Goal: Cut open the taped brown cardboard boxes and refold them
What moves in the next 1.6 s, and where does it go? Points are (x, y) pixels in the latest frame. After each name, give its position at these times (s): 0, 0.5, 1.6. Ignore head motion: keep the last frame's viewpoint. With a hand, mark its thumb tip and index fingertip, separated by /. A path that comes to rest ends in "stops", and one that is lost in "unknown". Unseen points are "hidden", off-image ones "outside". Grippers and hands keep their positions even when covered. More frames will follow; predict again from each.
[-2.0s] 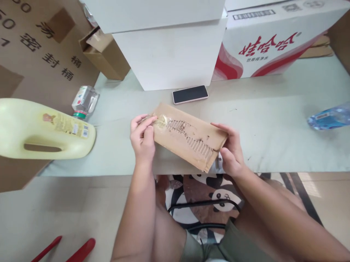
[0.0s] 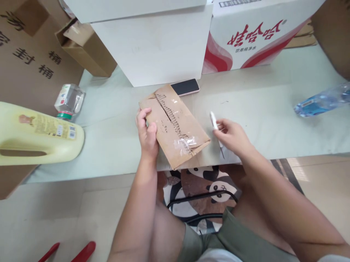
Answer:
white utility knife: (217, 132) (243, 134) (236, 144)
right hand: (214, 131)/(213, 125) (227, 136)/(234, 133) (221, 146)/(223, 144)

